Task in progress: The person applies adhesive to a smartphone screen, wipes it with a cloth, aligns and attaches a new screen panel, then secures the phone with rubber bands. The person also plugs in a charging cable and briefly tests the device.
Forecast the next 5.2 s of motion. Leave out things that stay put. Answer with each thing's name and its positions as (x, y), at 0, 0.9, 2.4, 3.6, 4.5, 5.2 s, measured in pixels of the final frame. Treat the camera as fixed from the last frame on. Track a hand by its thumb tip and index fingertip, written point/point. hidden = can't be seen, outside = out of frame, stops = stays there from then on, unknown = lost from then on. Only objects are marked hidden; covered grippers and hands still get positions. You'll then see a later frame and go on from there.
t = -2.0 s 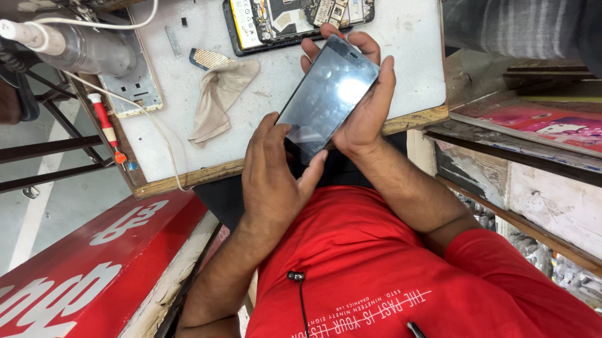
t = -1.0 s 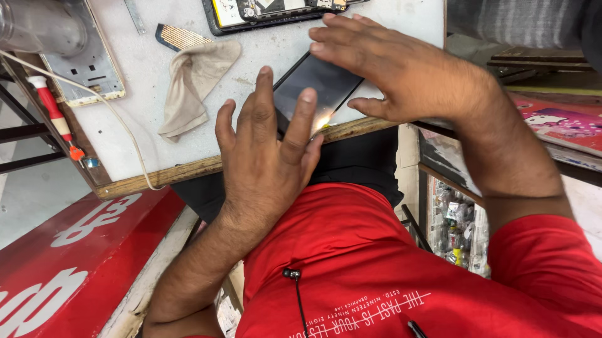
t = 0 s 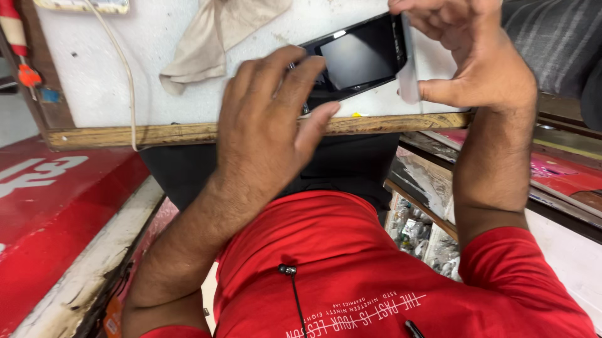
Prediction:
black smartphone: (348, 62) (312, 80) (312, 80) (312, 80) (352, 43) (333, 64)
black-framed glass screen panel: (408, 58) (479, 40) (476, 35) (437, 48) (396, 68) (415, 73)
clear protective film: hidden (376, 63) (308, 72) outside (31, 67) (31, 67)
left hand: (335, 107)/(317, 56) (375, 63)/(361, 65) (306, 65)/(296, 75) (7, 134)/(11, 145) (360, 100)/(359, 55) (201, 62)/(180, 26)
right hand: (403, 89)/outside (436, 89)/outside (432, 93)/outside (404, 95)/outside (399, 98)/outside (400, 109)/(462, 0)

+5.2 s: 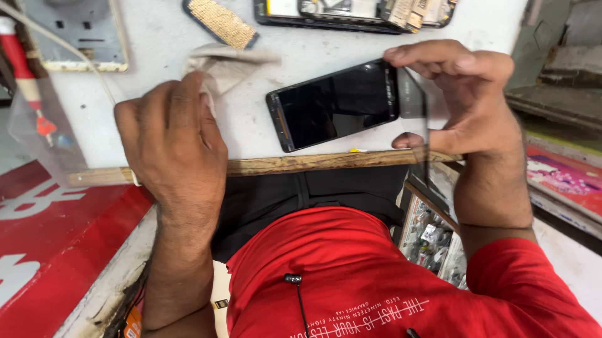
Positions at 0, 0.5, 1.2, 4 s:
black-framed glass screen panel: (413, 117) (414, 121) (443, 115) (423, 105)
beige cloth: (221, 70) (142, 78) stops
left hand: (210, 97)/(190, 70) (313, 158)/(303, 96) (289, 146)/(261, 100) (184, 9)/outside
right hand: (401, 145)/(456, 60) (400, 146)/(463, 65) (398, 142)/(463, 52) (399, 137)/(467, 53)

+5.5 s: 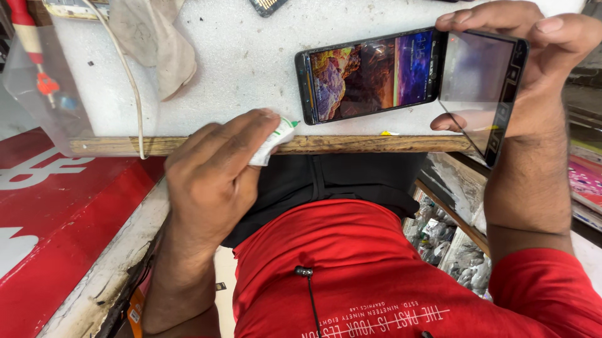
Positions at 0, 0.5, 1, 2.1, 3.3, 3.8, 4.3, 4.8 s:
white adhesive tube: (274, 140) (296, 136) (300, 135) (306, 132) (301, 128) stops
left hand: (264, 138)/(270, 117) (284, 120)/(294, 109) (288, 121)/(296, 111) (293, 116)/(298, 107) (282, 111)/(295, 103) (285, 109)/(294, 101) stops
right hand: (436, 117)/(523, 30) (437, 117)/(529, 24) (438, 115)/(542, 18) (436, 116)/(533, 11) (436, 112)/(523, 9) (438, 115)/(516, 11) (436, 116)/(513, 10) (434, 119)/(510, 14)

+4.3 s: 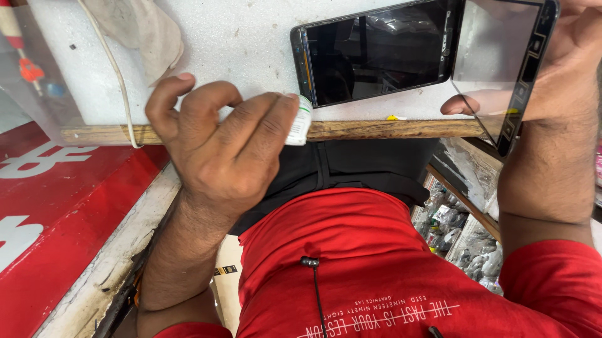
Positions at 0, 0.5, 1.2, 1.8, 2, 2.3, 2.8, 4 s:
black-framed glass screen panel: (502, 69) (504, 67) (500, 69) (491, 74) (496, 75) (501, 77) (505, 74) (561, 57)
white adhesive tube: (299, 121) (302, 119) (295, 99) (285, 90) (281, 65) (281, 59) (284, 37) (340, 94)
left hand: (286, 99)/(294, 90) (287, 100)/(294, 90) (271, 85)/(289, 74) (245, 73)/(271, 59) (246, 53)/(270, 40) (248, 41)/(272, 28) (247, 35)/(267, 16) (314, 107)/(326, 70)
right hand: (452, 105)/outside (450, 108)/outside (450, 113)/outside (455, 107)/outside (454, 109)/outside (451, 107)/outside (451, 106)/outside (478, 104)/outside

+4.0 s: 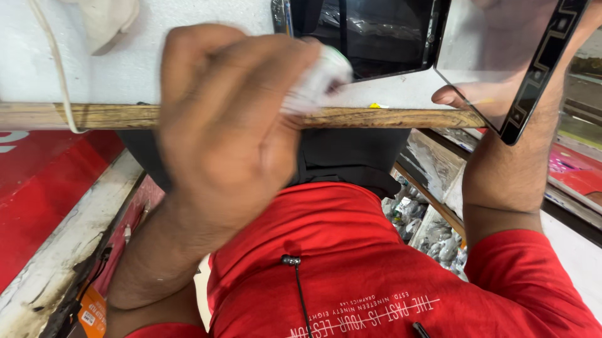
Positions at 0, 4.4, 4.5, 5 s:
black-framed glass screen panel: (503, 56) hidden (489, 50) (467, 51)
white adhesive tube: (316, 80) (282, 114) (281, 114) outside
left hand: (288, 95)/(302, 52) (254, 100)/(275, 90) (250, 102)/(268, 91) outside

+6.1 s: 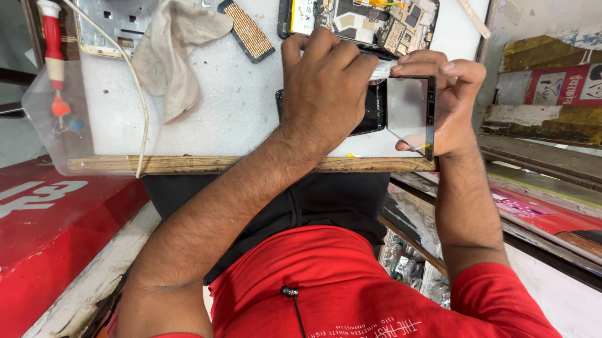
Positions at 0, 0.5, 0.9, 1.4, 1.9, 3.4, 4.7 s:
black-framed glass screen panel: (411, 114) (412, 112) (412, 114) (415, 114) (416, 112) (419, 113) (431, 110)
white adhesive tube: (381, 70) (373, 77) (351, 80) (323, 86) (296, 91) (271, 98) (392, 68)
left hand: (367, 69)/(371, 57) (352, 78)/(360, 67) (339, 82)/(341, 70) (310, 90)/(316, 75) (281, 97)/(287, 81) (252, 106)/(260, 92) (365, 64)/(372, 57)
right hand: (394, 145)/(444, 65) (395, 146)/(444, 69) (394, 147)/(441, 71) (398, 149)/(442, 72) (399, 147)/(442, 72) (398, 144)/(440, 70) (399, 140)/(457, 74)

